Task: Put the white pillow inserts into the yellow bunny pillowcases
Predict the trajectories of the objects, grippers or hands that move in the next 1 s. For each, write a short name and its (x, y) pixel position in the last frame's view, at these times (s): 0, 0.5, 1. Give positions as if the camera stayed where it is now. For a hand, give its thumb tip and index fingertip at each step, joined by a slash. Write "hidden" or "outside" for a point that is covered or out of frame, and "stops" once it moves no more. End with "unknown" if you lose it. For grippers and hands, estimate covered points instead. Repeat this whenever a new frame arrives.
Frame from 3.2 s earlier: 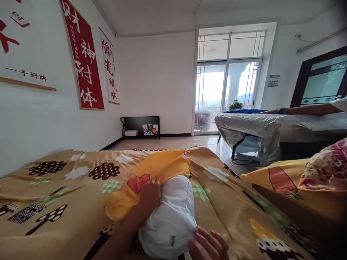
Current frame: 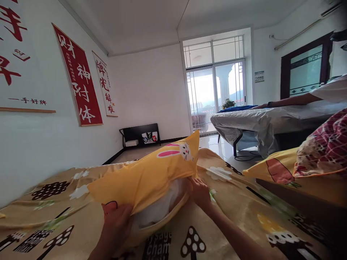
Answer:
white pillow insert: (158, 204) (154, 191) hidden
yellow bunny pillowcase: (149, 179) (151, 176) (168, 221)
left hand: (129, 210)/(132, 214) (110, 197)/(113, 194) (109, 177)/(110, 179)
right hand: (187, 185)/(186, 183) (195, 163)/(197, 163) (199, 153)/(197, 153)

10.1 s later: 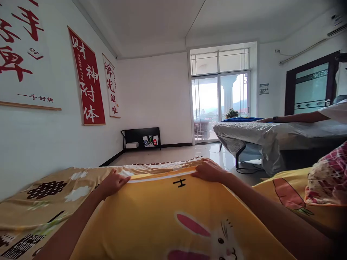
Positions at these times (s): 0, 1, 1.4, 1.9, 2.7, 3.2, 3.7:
yellow bunny pillowcase: (171, 217) (212, 221) (217, 225) (207, 228) (165, 193) (166, 204) (160, 172)
left hand: (130, 180)/(120, 190) (135, 207)/(120, 217) (138, 222)/(139, 218) (139, 192)/(138, 196) (118, 217)/(125, 213) (103, 203)/(97, 184) (92, 157)/(89, 159)
right hand: (191, 174)/(199, 176) (199, 161)/(208, 163) (207, 167)/(207, 164) (221, 175)/(225, 178) (204, 209)/(204, 211) (233, 179)/(230, 167) (234, 143)/(232, 141)

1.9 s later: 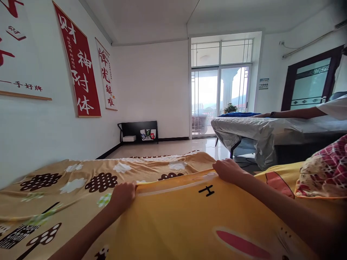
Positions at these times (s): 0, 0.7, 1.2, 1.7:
yellow bunny pillowcase: (201, 220) (160, 186) (160, 197) (155, 166)
left hand: (133, 185)/(133, 189) (113, 210)/(120, 205) (95, 197)/(90, 178) (83, 150)/(80, 153)
right hand: (216, 169)/(221, 172) (198, 201)/(198, 203) (228, 173)/(225, 161) (231, 137)/(230, 135)

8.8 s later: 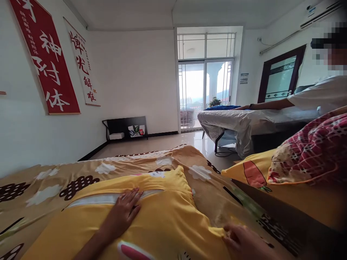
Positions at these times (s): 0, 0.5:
yellow bunny pillowcase: (130, 217) (131, 204)
left hand: (139, 206)/(143, 192) (139, 214)/(144, 198)
right hand: (221, 228)/(217, 223) (150, 195)/(148, 181)

